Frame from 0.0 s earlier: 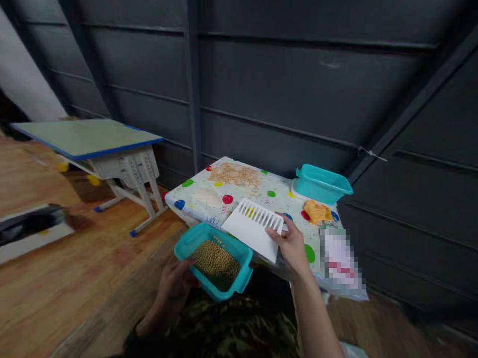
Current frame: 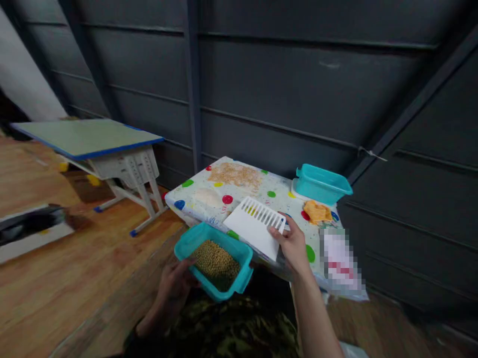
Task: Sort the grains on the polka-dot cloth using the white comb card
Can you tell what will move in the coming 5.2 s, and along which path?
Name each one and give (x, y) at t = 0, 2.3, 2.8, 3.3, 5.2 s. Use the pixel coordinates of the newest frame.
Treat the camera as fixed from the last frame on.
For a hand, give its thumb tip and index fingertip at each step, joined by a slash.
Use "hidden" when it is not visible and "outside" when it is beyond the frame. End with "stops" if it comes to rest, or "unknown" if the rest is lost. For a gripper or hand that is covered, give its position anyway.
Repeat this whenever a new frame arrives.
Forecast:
white slotted comb card: (255, 225) (259, 216) (250, 222) (256, 213) hidden
right hand: (267, 224)/(273, 215) (269, 214)/(274, 207) (261, 220)/(267, 211) (265, 212)/(270, 203) unknown

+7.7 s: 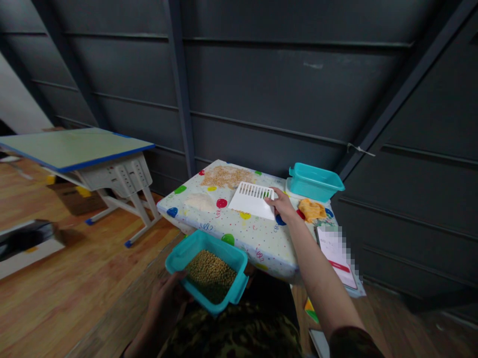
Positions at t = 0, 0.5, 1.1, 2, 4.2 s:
white slotted comb card: (252, 200) (267, 207) (268, 216) (264, 211) (266, 192)
right hand: (261, 199)/(265, 190) (278, 206)/(282, 198) (279, 216)/(283, 208) (273, 209)/(280, 203) (273, 196)/(276, 187)

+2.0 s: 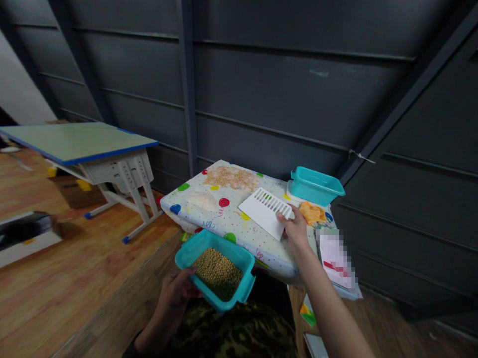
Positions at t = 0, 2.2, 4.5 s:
white slotted comb card: (265, 212) (268, 194) (212, 190)
teal plastic tub of soybeans: (215, 268) hidden (204, 267)
right hand: (275, 211)/(281, 205) (275, 198)/(278, 189) (222, 206)/(219, 193)

